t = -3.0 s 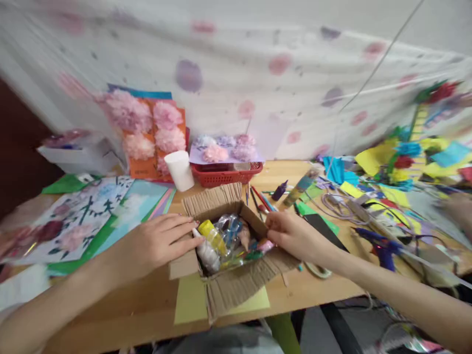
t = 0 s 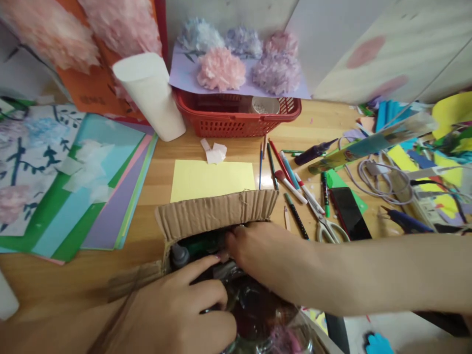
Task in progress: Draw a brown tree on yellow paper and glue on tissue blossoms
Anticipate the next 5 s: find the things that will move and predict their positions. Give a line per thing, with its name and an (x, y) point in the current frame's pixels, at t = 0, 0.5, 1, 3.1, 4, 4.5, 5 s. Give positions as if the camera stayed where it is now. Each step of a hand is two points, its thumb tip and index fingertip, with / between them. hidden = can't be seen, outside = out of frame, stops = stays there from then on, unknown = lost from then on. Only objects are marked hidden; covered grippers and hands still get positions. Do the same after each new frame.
open cardboard box of craft supplies: (229, 275) (223, 278) (223, 286) (220, 290) (224, 282) (230, 288) (227, 285)
clear tray of paint pots: (258, 320) (258, 326) (258, 333) (251, 341) (264, 349) (257, 351) outside
peach paint bottle: (237, 226) (237, 226) (237, 226) hidden (224, 255) (247, 258) (236, 247)
left hand: (228, 341)/outside (229, 346)/outside outside outside (221, 348)/(240, 330) outside outside
right hand: (244, 256)/(236, 257) (249, 255)/(249, 264) (281, 240)/(278, 251) unknown

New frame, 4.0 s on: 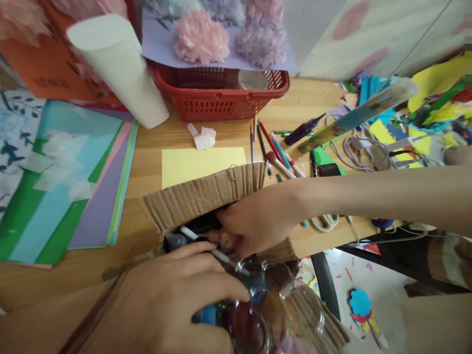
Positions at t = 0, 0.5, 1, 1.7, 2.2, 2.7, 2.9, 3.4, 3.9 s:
open cardboard box of craft supplies: (225, 261) (229, 263) (231, 258) (232, 263) (233, 275) (234, 279) (235, 284) (225, 291) (220, 290)
clear tray of paint pots: (269, 310) (262, 312) (275, 313) (280, 325) (284, 333) (284, 333) (284, 333) (284, 333) (250, 299)
blue paint bottle: (206, 315) hidden hidden hidden (219, 286) stops
peach paint bottle: (223, 238) (245, 235) (235, 227) (259, 224) (257, 221) (268, 223) (265, 232) (252, 239) hidden
white marker with brown tip: hidden hidden hidden hidden hidden (250, 262) (243, 264) (227, 234) (174, 163)
white marker cap: hidden hidden hidden hidden hidden hidden hidden (216, 210) (72, 109)
left hand: (228, 318)/(244, 300) (227, 337)/outside (239, 336)/(233, 347) unknown
right hand: (235, 246)/(239, 241) (258, 237)/(279, 240) (241, 234)/(267, 237) (259, 227)/(260, 234) (260, 222)/(254, 223) (263, 224)/(269, 229) (268, 225)/(274, 232) (312, 245)/(264, 238) (283, 280)/(274, 276)

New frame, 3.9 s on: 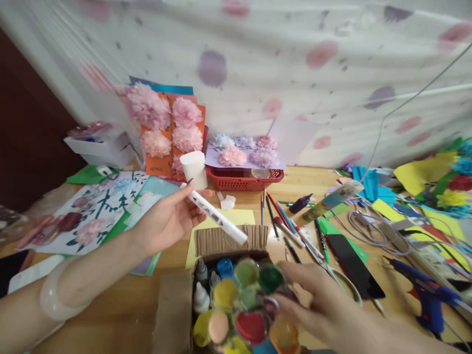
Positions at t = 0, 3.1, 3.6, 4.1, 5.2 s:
open cardboard box of craft supplies: (229, 295) (320, 171) stops
clear tray of paint pots: (247, 310) (330, 159) stops
white marker with brown tip: (215, 214) (230, 275) (242, 281) (228, 267) (270, 265)
white marker cap: (239, 236) (223, 254) (132, 217) (204, 234) (298, 260)
white marker cap: (189, 192) hidden hidden hidden (240, 272)
left hand: (196, 187)/(201, 190) (233, 257)/(236, 257) (118, 202)/(135, 204) (203, 234)/(208, 229) (239, 286)/(237, 298)
right hand: (266, 292)/(266, 301) (230, 296)/(227, 307) (238, 298)/(233, 307) (223, 283)/(225, 302) (258, 248)/(243, 270)

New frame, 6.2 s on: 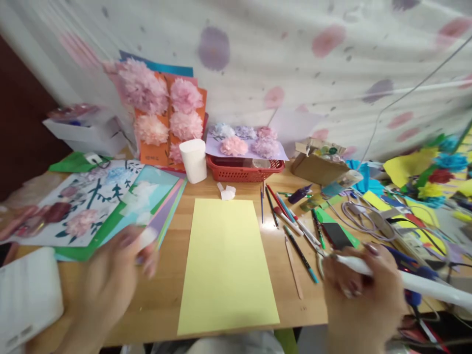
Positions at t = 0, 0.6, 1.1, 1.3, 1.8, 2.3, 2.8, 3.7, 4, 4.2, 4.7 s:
white marker with brown tip: (402, 280) (261, 217) (255, 216) (251, 217) (247, 218) (248, 217) (254, 215) (247, 221) (248, 222) (247, 229) (248, 222)
white marker cap: (457, 298) (281, 217) (272, 212) (266, 215) (260, 218) (262, 211) (274, 218) (263, 221) (264, 220) (263, 225) (264, 221)
white marker cap: (230, 224) (220, 197) (222, 199) (223, 199) (225, 200) (224, 200) (225, 201) (232, 198) stops
right hand: (349, 238)/(354, 250) (245, 209)/(244, 217) (233, 210)/(242, 222) (232, 210)/(240, 221) (230, 212)/(237, 221) (230, 213)/(238, 223) (233, 212)/(238, 218) (229, 216)/(237, 227) (228, 218)/(237, 229) stops

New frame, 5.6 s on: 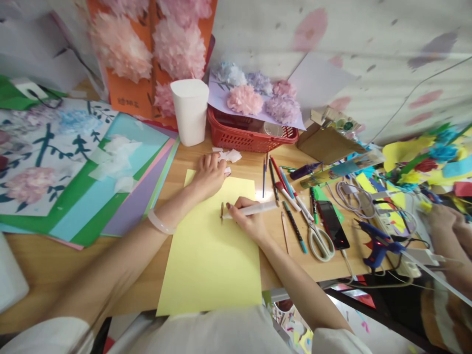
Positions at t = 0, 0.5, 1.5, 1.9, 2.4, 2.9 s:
white marker with brown tip: (252, 209) (251, 212) (253, 235) (252, 233) (252, 248) (253, 262)
white marker cap: (270, 206) (270, 212) (274, 235) (272, 233) (275, 249) (276, 262)
right hand: (227, 205)/(237, 216) (228, 208)/(238, 220) (228, 229)/(237, 241) (228, 228)/(238, 241) (226, 239)/(236, 252) (225, 251)/(237, 265)

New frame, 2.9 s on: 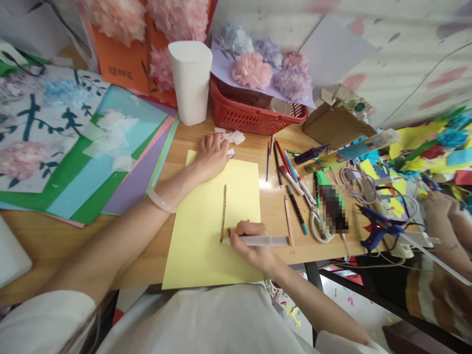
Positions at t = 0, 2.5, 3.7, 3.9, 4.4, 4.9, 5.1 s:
white marker with brown tip: (257, 241) (259, 263) (260, 240) (261, 236) (265, 256) (266, 249) (267, 252)
white marker cap: (280, 241) (284, 264) (283, 238) (286, 239) (286, 256) (289, 250) (290, 253)
white marker cap: (230, 152) (229, 140) (229, 166) (229, 166) (230, 166) (231, 162) (232, 161)
left hand: (229, 154)/(228, 140) (230, 145)/(228, 135) (226, 169)/(225, 157) (227, 169)/(225, 162) (228, 167)/(226, 160) (229, 166)/(228, 155) (229, 165)/(228, 154)
right hand: (229, 231)/(240, 244) (231, 258)/(244, 273) (231, 232)/(245, 244) (231, 232)/(247, 244) (230, 244)/(246, 256) (233, 247)/(248, 258) (233, 248)/(248, 259)

